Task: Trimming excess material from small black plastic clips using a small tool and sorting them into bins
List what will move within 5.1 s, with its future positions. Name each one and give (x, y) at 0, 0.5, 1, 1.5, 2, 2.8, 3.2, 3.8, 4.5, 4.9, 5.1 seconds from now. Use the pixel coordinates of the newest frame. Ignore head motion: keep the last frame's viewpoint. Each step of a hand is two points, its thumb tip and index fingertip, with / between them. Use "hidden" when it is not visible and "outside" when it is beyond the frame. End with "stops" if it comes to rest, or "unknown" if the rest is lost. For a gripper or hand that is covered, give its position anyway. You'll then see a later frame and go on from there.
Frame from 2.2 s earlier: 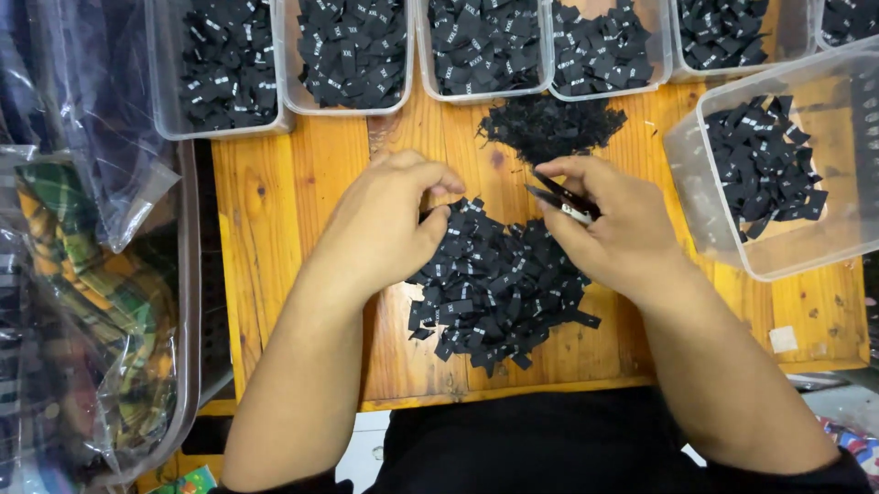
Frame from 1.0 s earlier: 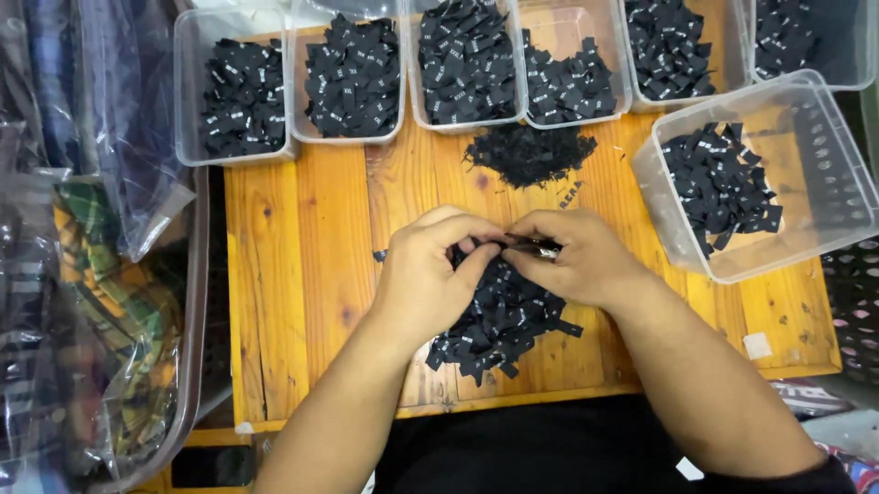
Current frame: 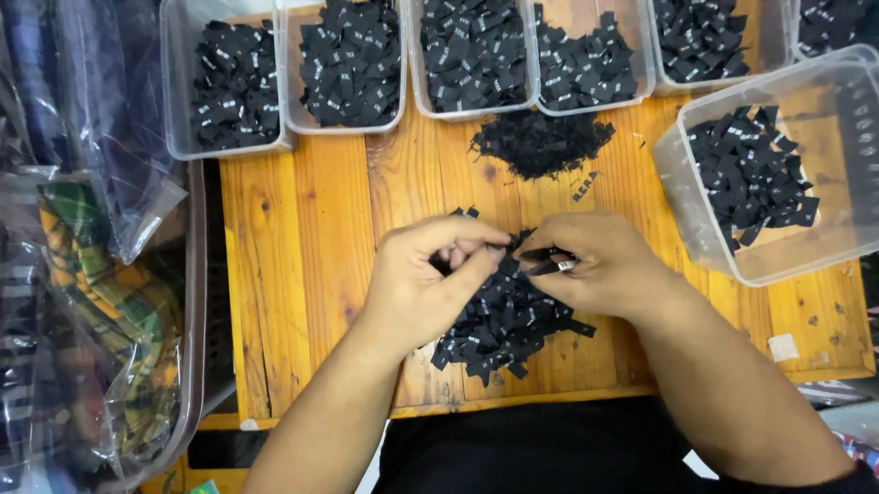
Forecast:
black thread snips: (552, 262) (595, 233) (580, 239) (591, 211) (578, 234) (574, 225) (576, 228) (573, 240) (584, 232) (577, 239) (575, 235)
small black fabric size label: (514, 243) (522, 247) (524, 239) (515, 226) (524, 228) (516, 229) (506, 229) (517, 240) stops
left hand: (496, 253)/(508, 242) (515, 255)/(526, 249) (518, 240)/(520, 222) (516, 235)/(507, 210) (511, 234)/(509, 209) (511, 241)/(518, 206) (499, 238)/(503, 196) (503, 242)/(511, 228) (501, 242)/(499, 228) (519, 247)/(518, 220) (516, 242)/(520, 231)
right hand: (519, 256)/(523, 261) (552, 238)/(546, 227) (530, 246)/(529, 238) (552, 199)/(542, 189) (528, 240)/(526, 229) (528, 236)/(524, 224) (537, 235)/(527, 217) (528, 238)/(520, 229) (531, 245)/(530, 233) (528, 239)/(525, 234) (529, 238)/(525, 233)

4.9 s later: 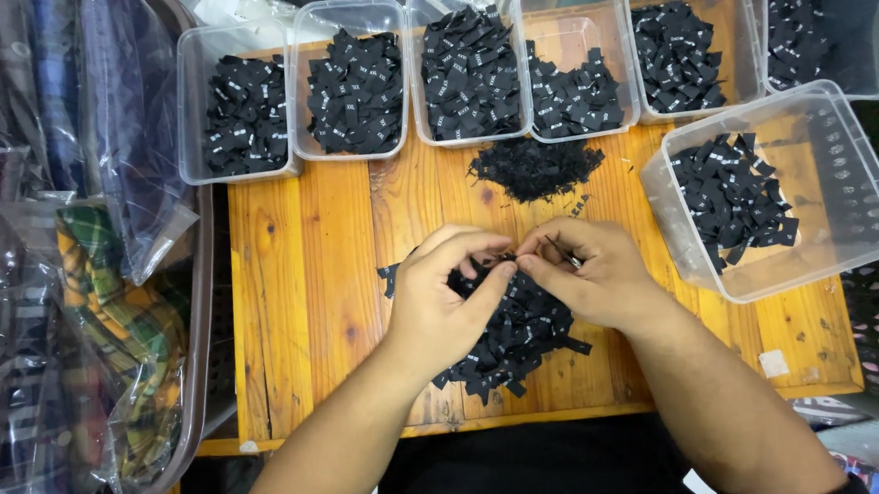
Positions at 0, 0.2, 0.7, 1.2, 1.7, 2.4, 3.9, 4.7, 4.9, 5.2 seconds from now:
black thread snips: (567, 255) (566, 251) (544, 256) (540, 260) (540, 260) (542, 260) (772, 172) (578, 198) (577, 198) (568, 204)
small black fabric size label: (511, 255) (512, 256) (491, 241) (498, 248) (500, 250) (503, 249) hidden hidden hidden hidden
left hand: (513, 263)/(511, 237) (510, 258)/(513, 247) (483, 247)/(485, 234) (490, 251)/(494, 241) (494, 252)/(499, 240) (492, 252)/(497, 242) (473, 263)/(490, 260) (480, 252)/(502, 197) (490, 265)/(503, 249) (447, 229)/(482, 191)
right hand: (522, 255)/(518, 251) (522, 254)/(518, 250) (522, 256)/(516, 235) (524, 265)/(524, 240) (523, 263)/(528, 241) (521, 262)/(526, 247) (735, 154)/(818, 102) (582, 212)/(577, 134) (574, 210)/(573, 135) (564, 214)/(561, 140)

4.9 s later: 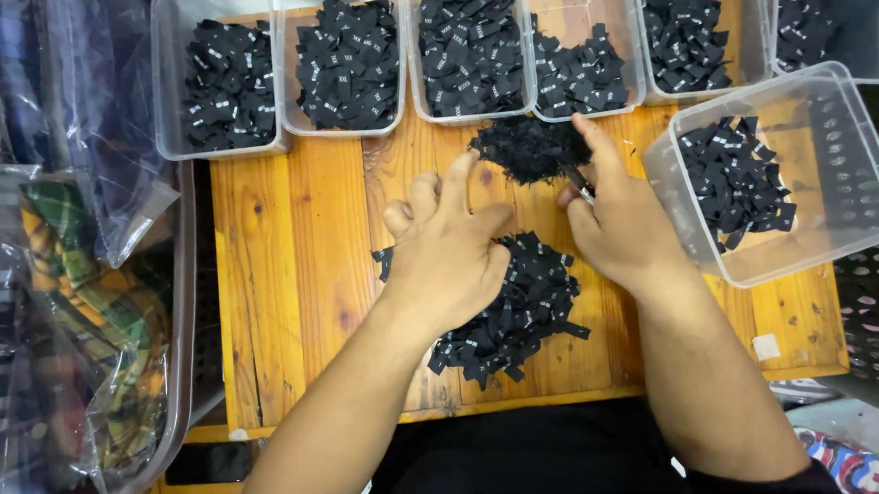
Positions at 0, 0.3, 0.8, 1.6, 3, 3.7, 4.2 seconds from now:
black thread snips: (580, 181) (571, 187) (568, 199) (568, 199) (556, 227) (574, 227) (574, 217)
small black fabric size label: hidden hidden hidden (423, 233) (496, 205) (519, 217) (515, 215)
left hand: (490, 249)/(503, 234) (447, 212)/(483, 173) (411, 230)/(440, 221) (412, 257)/(422, 231) (490, 211)/(493, 192) (513, 226)/(501, 188) (509, 221)/(499, 194)
right hand: (576, 194)/(578, 116) (567, 198)/(567, 120) (550, 194)/(557, 132) (558, 200)/(559, 136) (531, 227)/(529, 206) (526, 225)/(529, 207) (532, 217)/(535, 209)

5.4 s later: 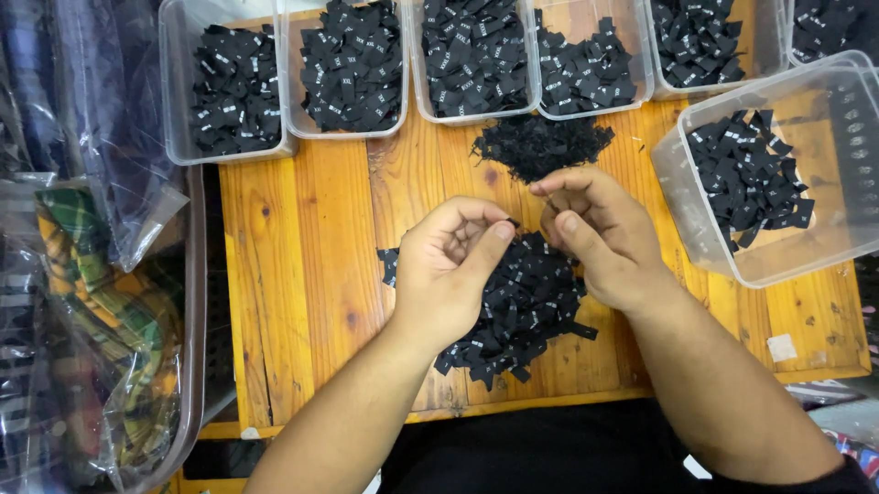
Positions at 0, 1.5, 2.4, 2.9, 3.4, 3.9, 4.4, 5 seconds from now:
black thread snips: (566, 215) (558, 232) (542, 234) (543, 234) (560, 209) (581, 195) (587, 198) (592, 212)
small black fabric size label: (514, 222) (515, 224) (492, 218) (496, 220) (510, 208) (528, 218) (529, 224) (531, 225)
left hand: (506, 221)/(509, 211) (515, 232)/(515, 224) (478, 219)/(499, 225) (485, 221)/(503, 222) (498, 219)/(504, 203) (524, 234)/(518, 186) (520, 237)/(514, 182) (522, 235)/(534, 208)
right hand: (557, 208)/(534, 184) (526, 232)/(523, 215) (514, 234)/(516, 212) (516, 232)/(518, 215) (541, 200)/(531, 178) (529, 210)/(535, 184) (551, 210)/(536, 192) (530, 229)/(533, 211)

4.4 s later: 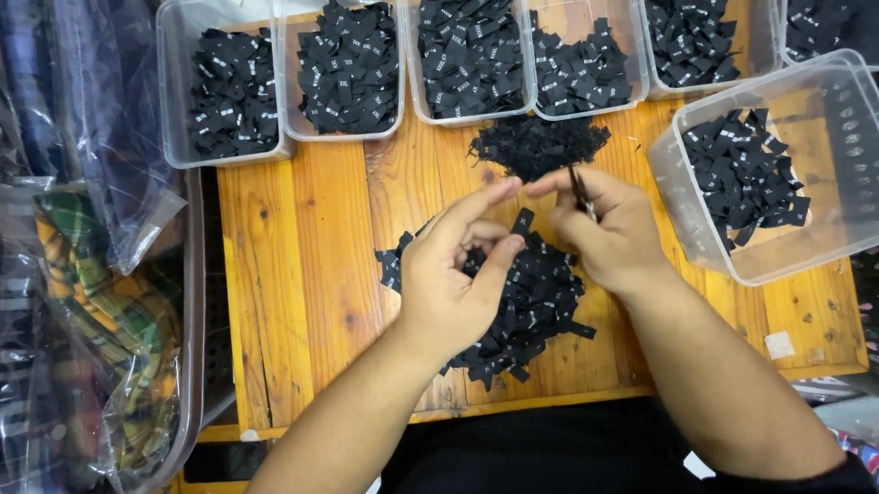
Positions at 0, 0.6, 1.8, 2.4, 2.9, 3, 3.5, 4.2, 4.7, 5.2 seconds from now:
black thread snips: (582, 196) (587, 211) (579, 220) (574, 216) (586, 200) (586, 200) (595, 198) (583, 216) (541, 226) (532, 223)
small black fabric size label: (523, 222) (526, 224) (513, 229) (517, 228) (521, 206) (523, 205) (520, 205) (523, 212) (506, 208) (514, 214)
left hand: (515, 236)/(508, 181) (517, 234)/(528, 206) (510, 232)/(508, 211) (506, 222)/(495, 197) (485, 184)/(474, 172) (485, 188)/(496, 168) (513, 208)/(515, 195) (516, 217)/(517, 208) (501, 212)/(500, 199) (509, 219)/(506, 205)
right hand: (546, 209)/(532, 191) (526, 228)/(528, 210) (529, 230)/(530, 223) (528, 228)/(529, 220) (540, 207)/(539, 202) (543, 206)/(541, 201) (549, 208)/(544, 198) (540, 219)/(535, 185) (530, 229)/(526, 240) (531, 226)/(528, 246)

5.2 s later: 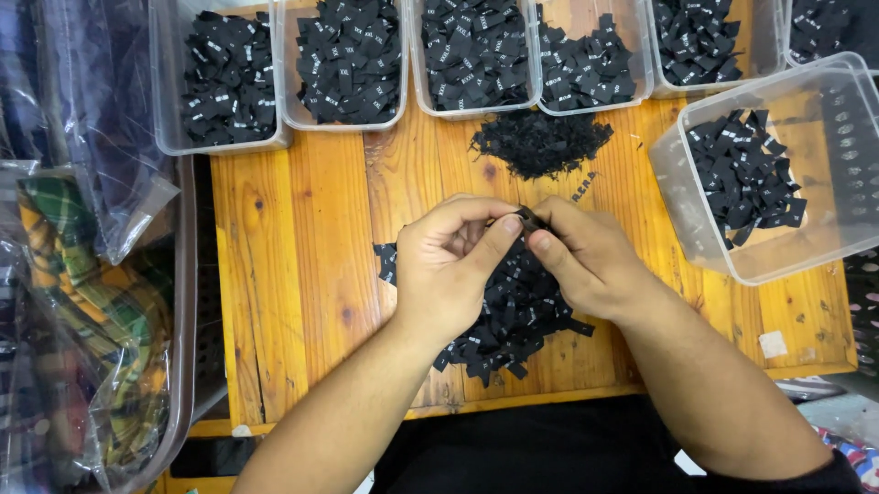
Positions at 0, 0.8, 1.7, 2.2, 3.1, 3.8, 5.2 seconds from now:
black thread snips: (536, 224) (534, 219) (564, 207) (580, 200) (628, 175) (645, 151) (762, 212)
small black fabric size label: (521, 214) (524, 214) (520, 186) (526, 200) hidden hidden hidden
left hand: (516, 219)/(513, 205) (520, 218)/(518, 207) (514, 185)/(512, 180) (517, 210)/(522, 187) (414, 212)/(441, 185) (462, 227)/(488, 206) (508, 231)/(515, 216)
right hand: (536, 227)/(531, 247) (536, 220)/(533, 248) (535, 188)/(537, 234) (539, 204)/(540, 194) (585, 174)/(587, 174) (598, 161)/(597, 160) (743, 189)/(731, 179)

